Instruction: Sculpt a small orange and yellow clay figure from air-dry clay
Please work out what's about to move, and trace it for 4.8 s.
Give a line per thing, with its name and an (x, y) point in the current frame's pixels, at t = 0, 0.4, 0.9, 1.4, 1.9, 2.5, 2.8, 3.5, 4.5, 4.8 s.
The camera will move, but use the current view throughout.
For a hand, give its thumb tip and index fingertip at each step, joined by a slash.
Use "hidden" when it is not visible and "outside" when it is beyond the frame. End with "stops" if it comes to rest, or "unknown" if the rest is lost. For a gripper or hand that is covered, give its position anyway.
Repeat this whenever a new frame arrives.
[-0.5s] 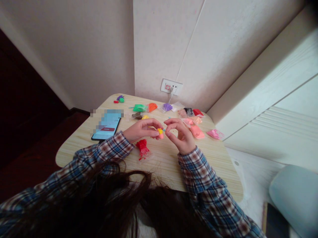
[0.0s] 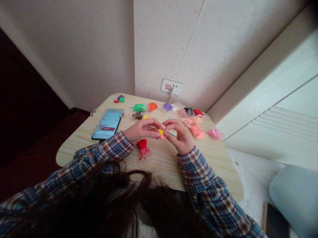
right hand: (164, 133)/(164, 134) (163, 135)/(167, 132) (163, 134)/(166, 132) (165, 133)/(167, 132) (163, 134)/(166, 134) (165, 133)/(165, 133) (171, 127)/(171, 128) (169, 135)/(168, 135) (164, 134)/(165, 134) (164, 134)/(164, 134)

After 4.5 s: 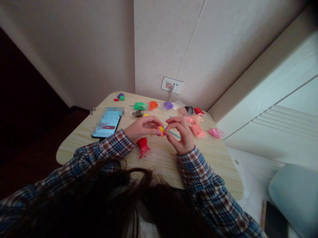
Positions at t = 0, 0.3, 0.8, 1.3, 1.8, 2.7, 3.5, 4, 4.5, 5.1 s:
small orange and yellow clay figure: (161, 130) (162, 130) (161, 131) (162, 131) (161, 130) (160, 133) (170, 135) (168, 138) (170, 141) (171, 142)
left hand: (162, 133)/(161, 128) (162, 133)/(161, 128) (162, 135)/(161, 129) (162, 135)/(162, 129) (161, 132)/(160, 127) (160, 136)/(158, 129) (170, 143)/(167, 134) (170, 145)/(167, 136) (170, 148)/(171, 138) (172, 147)/(171, 140)
right hand: (165, 133)/(165, 132) (164, 133)/(165, 132) (164, 133)/(167, 131) (164, 133)/(169, 128) (185, 120)/(184, 122) (183, 157)/(183, 158) (196, 141)/(191, 143) (185, 142)/(183, 143) (179, 143)/(178, 144) (181, 143)/(179, 144)

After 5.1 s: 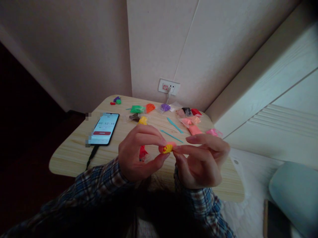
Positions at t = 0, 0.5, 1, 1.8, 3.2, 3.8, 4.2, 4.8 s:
small orange and yellow clay figure: (167, 148) (167, 146) (156, 137) (139, 124) (159, 145) (161, 142) (160, 140) (164, 142)
right hand: (178, 149)/(176, 150) (184, 154)/(175, 150) (190, 142)/(181, 135) (168, 136)/(162, 137) (169, 142)/(166, 142) (171, 142)/(168, 142) (180, 146)/(171, 142) (171, 152)/(172, 134)

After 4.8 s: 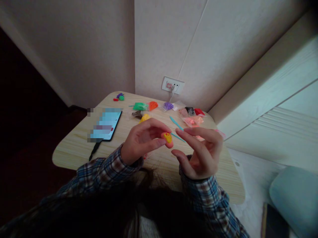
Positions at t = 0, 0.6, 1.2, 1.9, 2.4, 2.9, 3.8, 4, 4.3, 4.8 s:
small orange and yellow clay figure: (168, 139) (172, 144) (169, 144) stops
left hand: (167, 142)/(170, 134) (171, 150)/(171, 145) (171, 148)/(171, 146) (172, 145)/(170, 145) (170, 145)/(169, 148) (171, 144)/(168, 148) (172, 146)/(169, 144) (172, 144)/(169, 144) (171, 147)/(167, 145) (172, 145)/(170, 145)
right hand: (174, 149)/(177, 131) (166, 151)/(173, 137) (165, 150)/(170, 136) (166, 145)/(169, 135) (167, 145)/(170, 135) (163, 147)/(169, 136) (164, 147)/(168, 137) (163, 146)/(168, 136) (164, 147)/(168, 136) (164, 145)/(165, 135)

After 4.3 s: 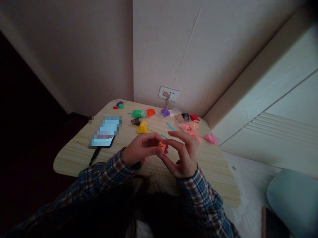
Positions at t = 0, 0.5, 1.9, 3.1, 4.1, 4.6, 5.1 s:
small orange and yellow clay figure: (162, 147) (164, 147) (158, 142) (162, 149) (162, 148) (160, 149) (161, 150)
left hand: (166, 151)/(163, 150) (167, 150)/(166, 150) (165, 147)/(159, 143) (166, 147)/(164, 153) (166, 148)/(165, 149) stops
right hand: (160, 151)/(164, 142) (161, 150)/(161, 140) (167, 147)/(166, 137) (156, 154)/(158, 140) (157, 151)/(159, 139) (157, 153)/(157, 139) (156, 154)/(158, 142)

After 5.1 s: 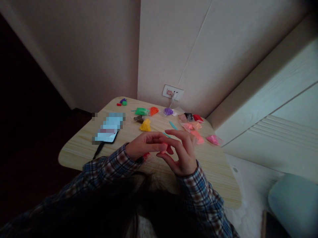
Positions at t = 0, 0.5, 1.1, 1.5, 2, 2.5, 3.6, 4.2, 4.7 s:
left hand: (170, 149)/(168, 147) (170, 148)/(165, 150) (170, 150)/(166, 148) (168, 149)/(164, 147) (167, 151)/(164, 145) (167, 144)/(165, 149) (167, 149)/(165, 148) (166, 151)/(165, 141) (166, 146)/(167, 140)

